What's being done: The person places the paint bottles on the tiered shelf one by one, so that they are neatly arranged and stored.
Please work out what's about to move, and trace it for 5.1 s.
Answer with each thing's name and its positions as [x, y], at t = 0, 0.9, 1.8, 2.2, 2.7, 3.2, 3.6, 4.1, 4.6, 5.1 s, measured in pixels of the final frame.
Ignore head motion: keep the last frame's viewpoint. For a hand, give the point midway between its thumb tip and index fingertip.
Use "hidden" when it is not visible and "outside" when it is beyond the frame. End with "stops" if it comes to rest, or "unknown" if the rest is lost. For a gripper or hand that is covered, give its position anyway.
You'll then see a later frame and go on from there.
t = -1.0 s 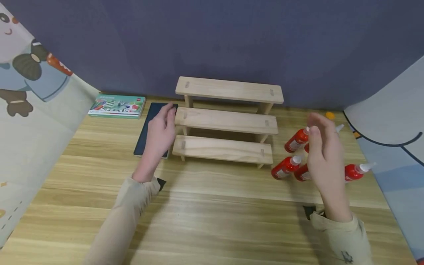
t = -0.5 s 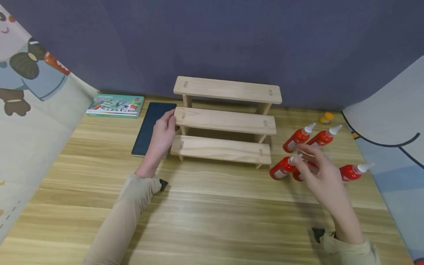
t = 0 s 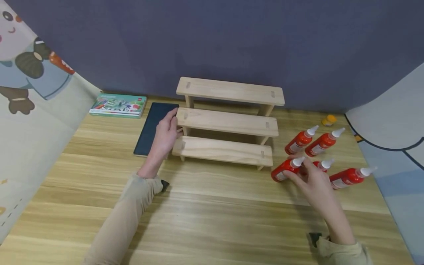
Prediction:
red paint bottle with white nozzle: [287, 169] [290, 167] [295, 137] [288, 125] [282, 118] [275, 116] stops
right hand: [290, 169] [294, 168] [301, 131] [294, 116] [287, 107] [281, 105] [283, 104] [304, 110] [333, 131] [334, 152]

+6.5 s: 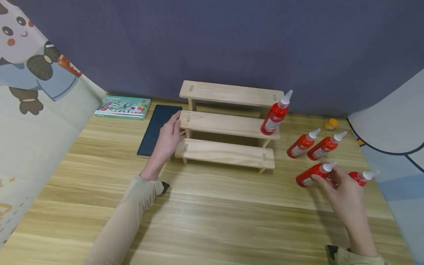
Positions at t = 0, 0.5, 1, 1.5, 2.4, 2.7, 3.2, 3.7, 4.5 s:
red paint bottle with white nozzle: [313, 175] [312, 172] [306, 161] [291, 149] [267, 131] [258, 126] [242, 116] [236, 114] [236, 114]
right hand: [320, 172] [320, 168] [313, 156] [299, 144] [272, 123] [263, 115] [245, 105] [238, 103] [242, 105]

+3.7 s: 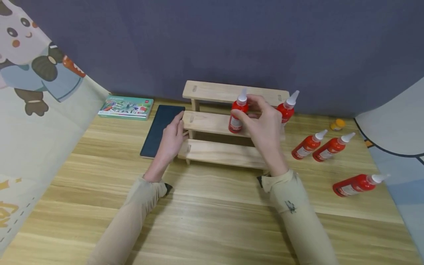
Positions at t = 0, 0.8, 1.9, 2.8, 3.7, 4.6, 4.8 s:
right hand: [240, 103] [245, 105] [315, 115] [330, 129] [316, 139] stops

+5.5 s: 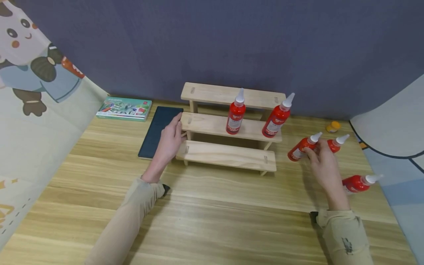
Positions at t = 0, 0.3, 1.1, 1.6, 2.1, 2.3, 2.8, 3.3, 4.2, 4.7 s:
orange-red paint bottle with white nozzle: [303, 148] [303, 148] [305, 146] [295, 144] [281, 141] [276, 140] [261, 137] [242, 133] [200, 121] [194, 113]
right hand: [312, 144] [313, 144] [314, 141] [305, 138] [290, 135] [283, 134] [267, 130] [246, 127] [200, 111] [194, 103]

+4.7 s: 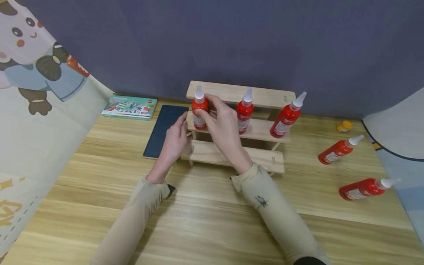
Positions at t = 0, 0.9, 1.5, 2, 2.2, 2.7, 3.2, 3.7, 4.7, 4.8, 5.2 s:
right hand: [200, 102] [198, 100] [214, 104] [255, 116] [273, 118] [305, 124] [347, 134] [390, 141] [375, 172] [374, 174] [373, 181]

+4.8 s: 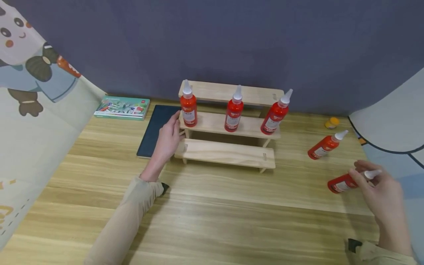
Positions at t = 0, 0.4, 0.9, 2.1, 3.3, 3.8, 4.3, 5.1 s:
red paint bottle with white nozzle: [346, 182] [347, 182] [348, 181] [326, 170] [280, 149] [272, 147] stops
right hand: [359, 167] [359, 174] [360, 176] [336, 166] [285, 142] [274, 141] [275, 141] [331, 126]

